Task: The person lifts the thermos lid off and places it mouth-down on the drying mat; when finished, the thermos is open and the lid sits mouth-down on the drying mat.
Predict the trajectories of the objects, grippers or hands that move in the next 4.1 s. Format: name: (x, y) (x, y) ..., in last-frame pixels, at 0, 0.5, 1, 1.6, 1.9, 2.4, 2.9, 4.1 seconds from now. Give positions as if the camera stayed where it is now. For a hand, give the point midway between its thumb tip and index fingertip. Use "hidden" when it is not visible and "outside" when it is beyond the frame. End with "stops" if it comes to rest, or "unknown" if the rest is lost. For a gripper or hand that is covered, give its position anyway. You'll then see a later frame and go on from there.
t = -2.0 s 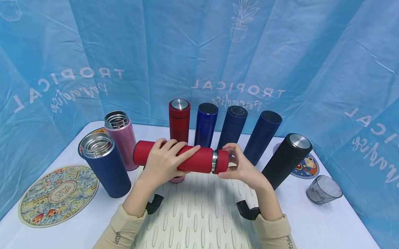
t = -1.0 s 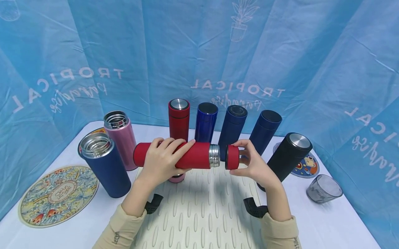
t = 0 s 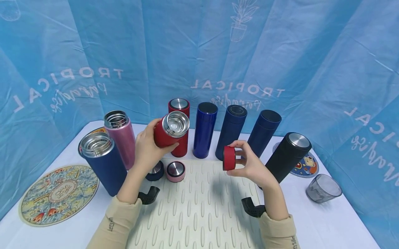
red thermos body: (168, 131) (157, 132) (155, 133) (151, 129) stops
red thermos lid: (229, 158) (228, 159) (228, 159) (228, 159) (227, 158) (224, 159) (209, 162) (196, 175)
left hand: (165, 132) (155, 130) (152, 130) (147, 123) stops
right hand: (224, 159) (223, 159) (223, 159) (223, 159) (222, 159) (219, 158) (201, 162) (188, 173)

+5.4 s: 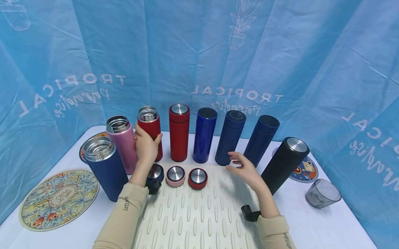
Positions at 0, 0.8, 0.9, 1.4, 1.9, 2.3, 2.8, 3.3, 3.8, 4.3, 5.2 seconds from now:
red thermos body: (179, 138) (179, 138) (179, 138) (179, 138) (179, 138) (179, 138) (179, 138) (179, 138) (178, 138) (177, 140) (173, 150)
red thermos lid: (179, 113) (179, 113) (179, 113) (179, 113) (179, 113) (179, 113) (179, 113) (179, 113) (179, 112) (185, 122) (211, 149)
right hand: (222, 159) (231, 163) stops

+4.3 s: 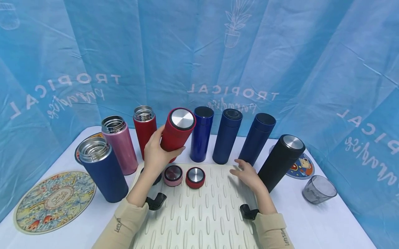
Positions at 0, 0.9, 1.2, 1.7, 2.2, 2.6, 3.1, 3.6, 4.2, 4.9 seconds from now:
red thermos body: (174, 139) (170, 149) (169, 152) (173, 156) (176, 160) (176, 163) (175, 164) stops
red thermos lid: (181, 121) (208, 148) (212, 154) (216, 161) (219, 165) stops
left hand: (172, 136) (177, 148) (180, 151) (184, 156) (187, 160) (189, 164) stops

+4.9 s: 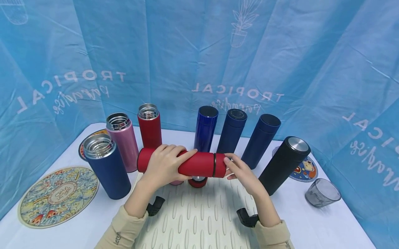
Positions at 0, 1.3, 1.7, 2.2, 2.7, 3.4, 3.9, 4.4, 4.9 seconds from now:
right hand: (219, 157) (216, 164) (220, 157) (217, 162) (217, 161) (217, 161) (217, 161) (218, 160) (216, 164)

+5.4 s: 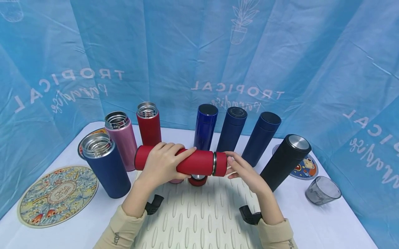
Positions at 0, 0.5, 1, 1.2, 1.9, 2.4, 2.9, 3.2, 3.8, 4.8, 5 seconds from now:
red thermos body: (175, 160) (175, 161) (175, 161) (175, 161) (177, 162) (178, 159) (187, 135) (180, 129) (178, 134) stops
red thermos lid: (221, 164) (221, 164) (222, 164) (222, 165) (226, 166) (229, 164) (228, 166) (227, 166) (227, 166) stops
left hand: (188, 162) (188, 162) (188, 162) (189, 162) (189, 162) (186, 158) (181, 138) (176, 129) (175, 130) stops
right hand: (220, 155) (218, 160) (217, 162) (219, 155) (220, 161) (223, 162) (222, 163) (221, 163) (221, 164) (218, 161) (215, 163)

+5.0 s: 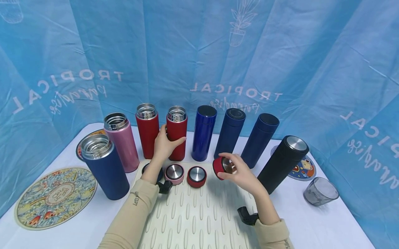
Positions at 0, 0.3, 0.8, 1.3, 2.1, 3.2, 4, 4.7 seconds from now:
red thermos lid: (223, 167) (221, 170) (218, 175) stops
left hand: (172, 130) (172, 130) (172, 130) (172, 130) (160, 146) (157, 151) (156, 155) (157, 155)
right hand: (214, 164) (211, 168) (209, 173) (209, 175) (209, 176) (208, 167) (211, 155) (202, 130)

